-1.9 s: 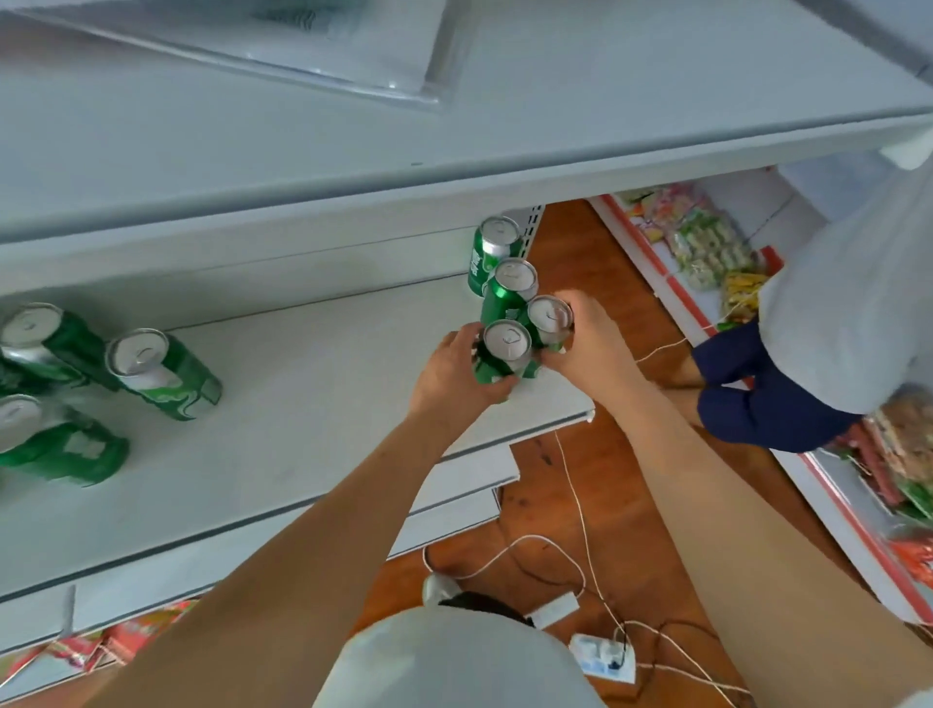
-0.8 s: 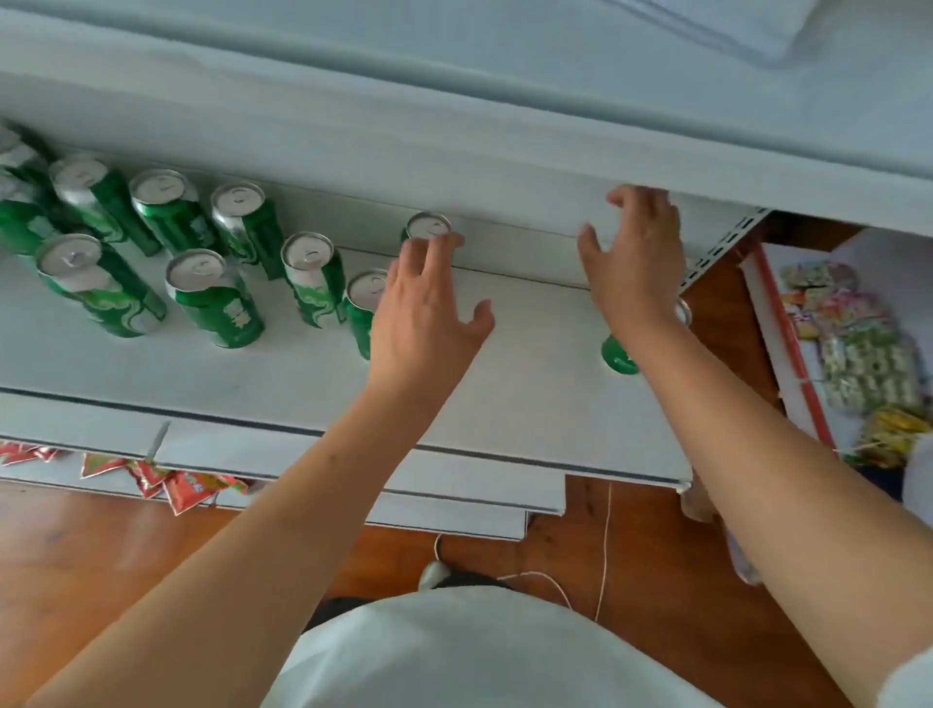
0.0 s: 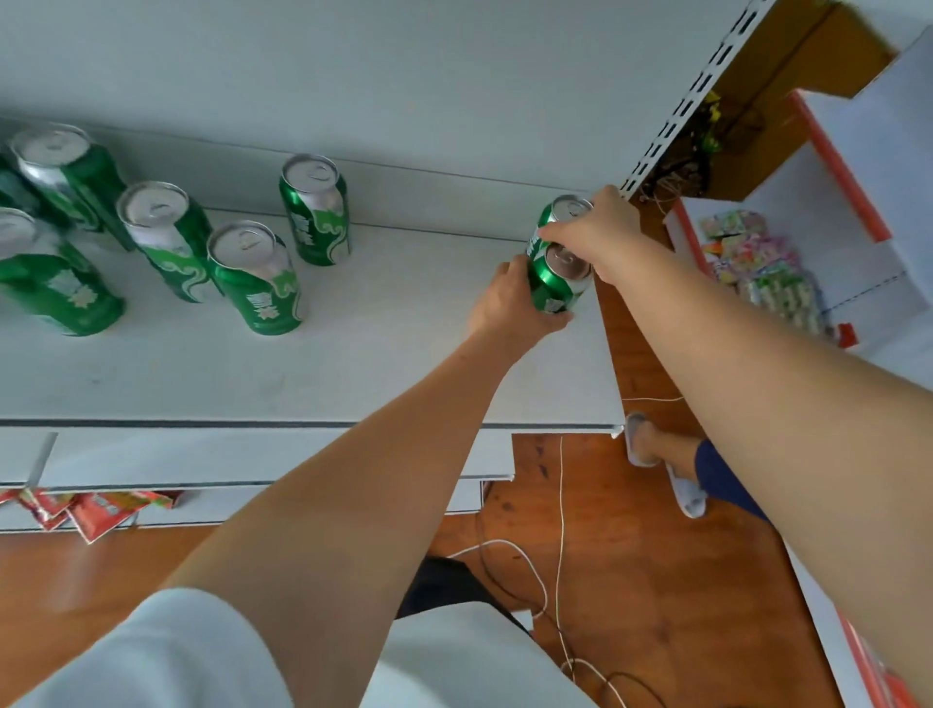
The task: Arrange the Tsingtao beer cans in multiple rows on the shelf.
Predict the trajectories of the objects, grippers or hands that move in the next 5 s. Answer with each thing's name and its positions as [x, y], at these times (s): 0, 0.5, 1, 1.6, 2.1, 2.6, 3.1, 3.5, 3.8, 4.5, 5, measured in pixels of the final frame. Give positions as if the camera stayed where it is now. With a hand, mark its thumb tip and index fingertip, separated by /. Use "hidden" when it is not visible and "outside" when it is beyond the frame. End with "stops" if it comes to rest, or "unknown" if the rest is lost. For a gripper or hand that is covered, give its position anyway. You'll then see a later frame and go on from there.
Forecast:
green Sprite can: [558, 277] [381, 306] [372, 323] [372, 323] hidden hidden hidden hidden hidden hidden hidden
green Sprite can: [558, 223] [416, 216] [386, 242] [386, 242] hidden hidden hidden hidden hidden hidden hidden
left hand: [568, 319]/[531, 271] [417, 337]/[365, 311] [237, 346]/[235, 330] unknown
right hand: [537, 226]/[590, 200] [401, 215]/[436, 181] [345, 153]/[390, 123] unknown

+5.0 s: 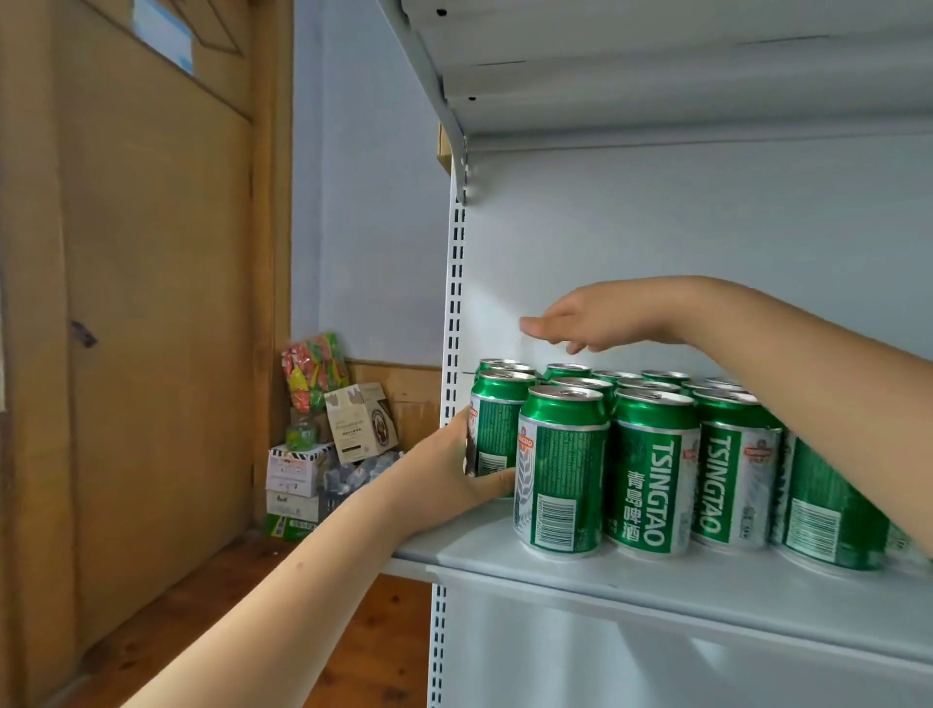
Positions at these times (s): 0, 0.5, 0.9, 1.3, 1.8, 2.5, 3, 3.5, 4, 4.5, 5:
green Tsingtao can: [499, 426] [500, 426] [521, 431] [521, 431] [515, 426] [520, 407] [514, 423] stops
green Tsingtao can: [561, 469] [561, 469] [561, 469] [566, 452] [571, 444] [546, 472] stops
green Tsingtao can: [652, 472] [652, 472] [652, 472] [649, 470] [649, 469] [649, 469] [649, 469] [640, 461] [637, 455] [646, 434] [646, 434]
green Tsingtao can: [735, 469] [735, 469] [735, 469] [735, 469] [735, 469] [735, 469] [735, 469] [735, 469] [726, 471] [723, 456] [716, 451]
left hand: [527, 470]/[520, 413] [523, 478]/[509, 409] [500, 409]/[479, 344] [595, 478]/[558, 375] [582, 463]/[476, 329] [587, 445]/[509, 331] [586, 436]/[554, 358] [657, 454]/[620, 389] [659, 370]/[646, 338] [673, 388]/[688, 376] [687, 372]/[717, 362]
right hand: [518, 325]/[535, 345] [566, 388]/[568, 368] [610, 372]/[609, 366] [644, 424]/[617, 384] [564, 335]/[602, 350] [594, 383]/[613, 369] [614, 352]/[627, 349] [631, 391]/[636, 387] [694, 380]/[696, 407] [696, 421]/[691, 377] [716, 357]/[716, 385]

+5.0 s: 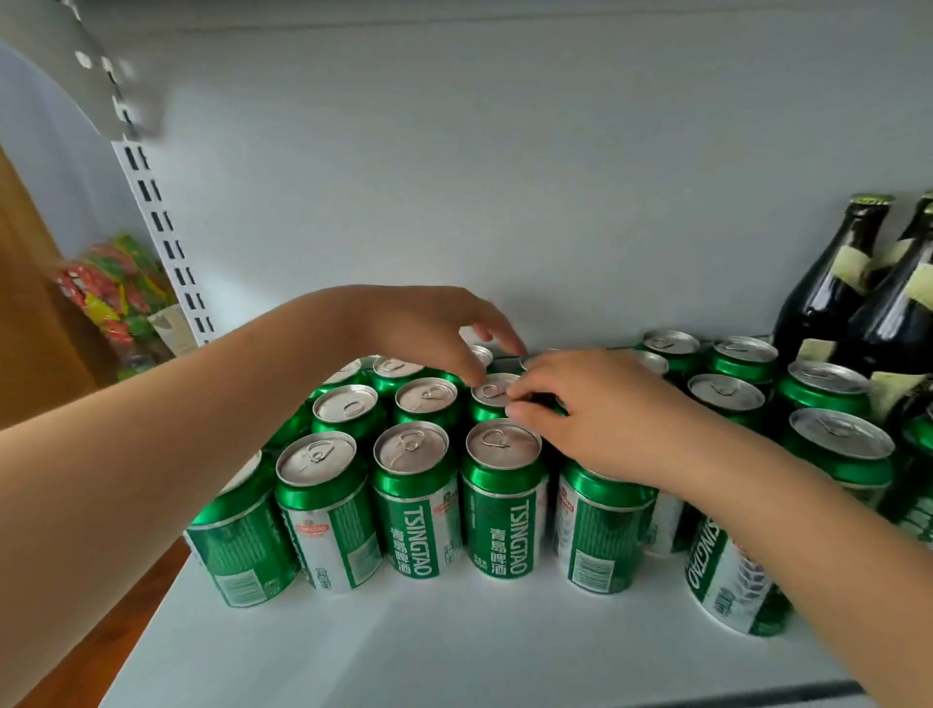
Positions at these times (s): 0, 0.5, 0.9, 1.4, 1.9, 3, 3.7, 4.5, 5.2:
green Tsingtao can: [241, 537] [241, 537] [241, 537] [241, 537] [241, 537] [241, 537] [245, 531] [241, 514] [225, 510]
green Tsingtao can: [604, 526] [604, 506] [593, 486] stops
green Tsingtao can: hidden hidden hidden [681, 458] [657, 432] [692, 457] [678, 475] stops
green Tsingtao can: hidden hidden hidden hidden hidden [271, 415] [271, 415] [255, 412] [241, 423]
green Tsingtao can: hidden [639, 369] [639, 369] [639, 369] [637, 370] [653, 382] [653, 382] [653, 382] hidden
left hand: [484, 384]/[521, 354] [541, 380]/[563, 337] [539, 372]/[587, 348] [593, 393]/[603, 362] [668, 376]/[627, 346] [571, 371]/[551, 349] [308, 443]/[267, 423] [241, 534]/[239, 451] [278, 553]/[217, 475]
right hand: [503, 390]/[512, 400] [571, 494]/[585, 421] [585, 488]/[572, 411] [680, 515]/[705, 433] [675, 459]/[681, 409] [657, 490]/[723, 388] [559, 465]/[587, 416] [214, 432]/[278, 397] [204, 378]/[275, 391]

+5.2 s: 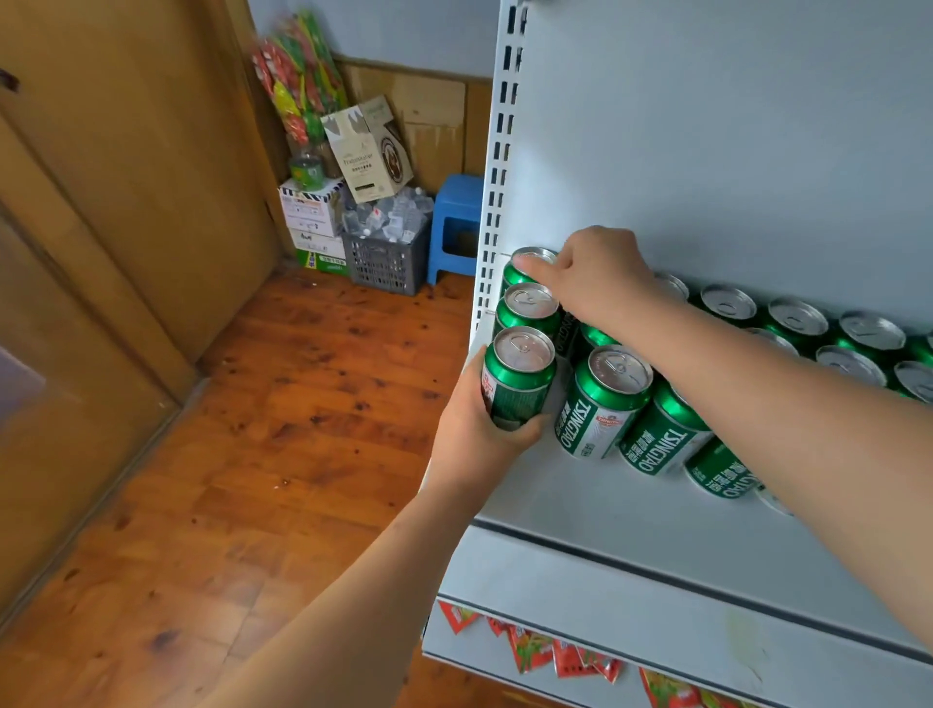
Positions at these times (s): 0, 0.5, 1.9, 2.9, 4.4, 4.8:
green Tsingtao can: [663, 434] [663, 434] [663, 434] [652, 412] hidden [659, 419]
green Tsingtao can: [722, 467] [722, 467] [722, 467] [722, 467] [746, 434] [740, 433]
green Tsingtao can: hidden hidden [696, 343] [684, 340] [667, 338] [667, 338]
left hand: [551, 420]/[511, 347] [551, 433]/[501, 335] [569, 408]/[467, 318] [606, 427]/[527, 327] [837, 423]/[748, 348] [926, 465]/[853, 396]
right hand: [512, 263]/[566, 292] [613, 414]/[601, 346] [675, 372]/[692, 333] [650, 331]/[715, 332] [750, 287]/[744, 290] [820, 328]/[854, 331]

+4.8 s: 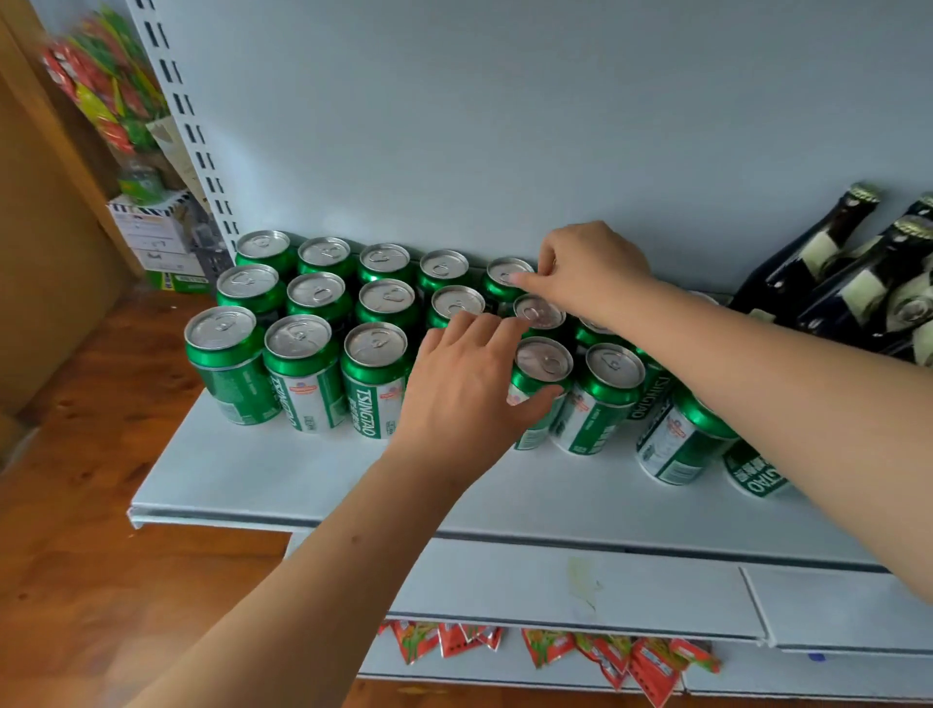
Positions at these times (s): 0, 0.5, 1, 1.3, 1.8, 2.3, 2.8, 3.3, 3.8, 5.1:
green Tsingtao can: [536, 388] [526, 387] [543, 376] hidden hidden hidden [519, 403] stops
green Tsingtao can: [598, 399] [598, 399] [598, 399] [610, 392] [590, 391] [587, 395] [555, 405] stops
green Tsingtao can: [685, 438] [685, 438] [685, 438] [685, 438] [685, 438] [685, 438] [713, 410] [665, 387] [663, 388] [675, 411]
green Tsingtao can: [538, 317] [517, 309] [524, 314] stops
green Tsingtao can: hidden hidden [610, 326] [607, 319] [588, 324] stops
green Tsingtao can: hidden hidden hidden [665, 369] [665, 369] [665, 369] [674, 339] [653, 325] [654, 333] [654, 333]
green Tsingtao can: hidden hidden hidden hidden hidden hidden hidden [754, 380] [754, 380] [735, 378]
left hand: [553, 379]/[517, 331] [552, 376]/[513, 334] [600, 369]/[557, 320] [646, 383]/[593, 349] [629, 387]/[569, 355] [631, 390]/[570, 355] [762, 430]/[703, 379] [705, 388]/[666, 359] [710, 385]/[653, 338] [684, 313]/[673, 267]
right hand: [511, 277]/[546, 278] [489, 307]/[540, 308] [536, 266]/[561, 274] [582, 334]/[600, 305] [574, 260]/[602, 266] [539, 283]/[582, 273] [646, 358]/[646, 317] [631, 330]/[655, 323] [598, 304]/[647, 276] [715, 364]/[745, 338]

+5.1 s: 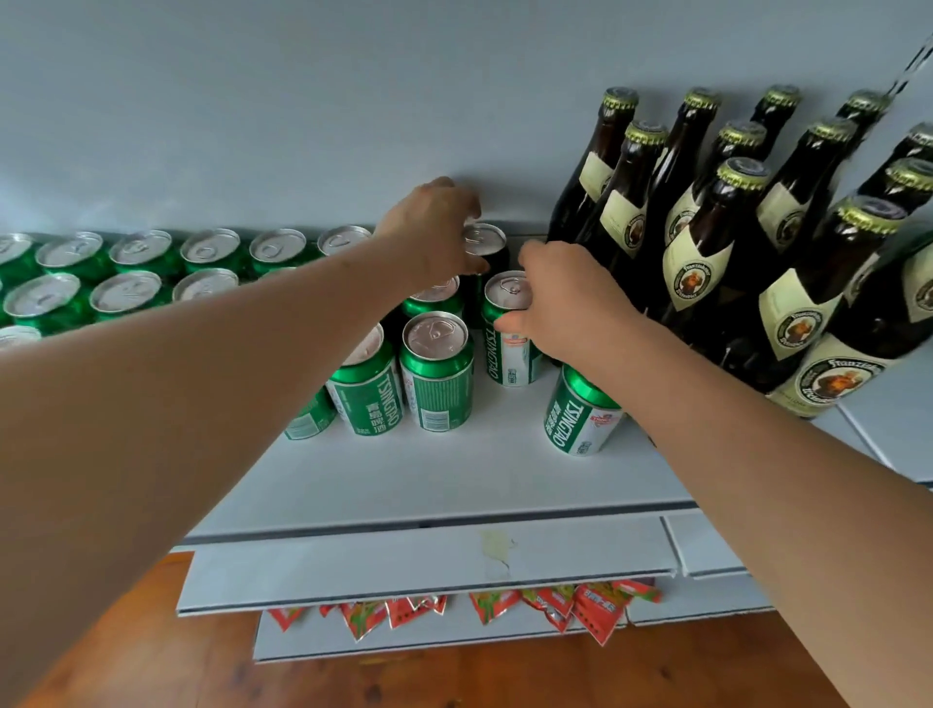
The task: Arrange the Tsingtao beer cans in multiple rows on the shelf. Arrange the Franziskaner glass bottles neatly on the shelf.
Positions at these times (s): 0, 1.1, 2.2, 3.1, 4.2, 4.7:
green Tsingtao can: [583, 412] [547, 393] [517, 363] stops
green Tsingtao can: [510, 328] [501, 315] [497, 287] stops
Franziskaner glass bottle: [697, 270] [697, 270] [695, 291] [623, 309] [606, 307] [605, 303]
Franziskaner glass bottle: [620, 212] [620, 212] [620, 212] [608, 214] [576, 225] [576, 225]
Franziskaner glass bottle: [590, 172] [590, 172] [590, 172] [590, 172] [567, 180] [556, 184]
left hand: [484, 263]/[473, 213] [498, 275]/[516, 255] [701, 323]/[658, 264] [661, 177]/[633, 165] [627, 96]/[597, 100] [621, 101]/[588, 105]
right hand: [496, 315]/[527, 282] [529, 410]/[567, 325] [698, 438]/[750, 415] [564, 367]/[651, 312] [564, 372]/[615, 330] [578, 382]/[617, 339]

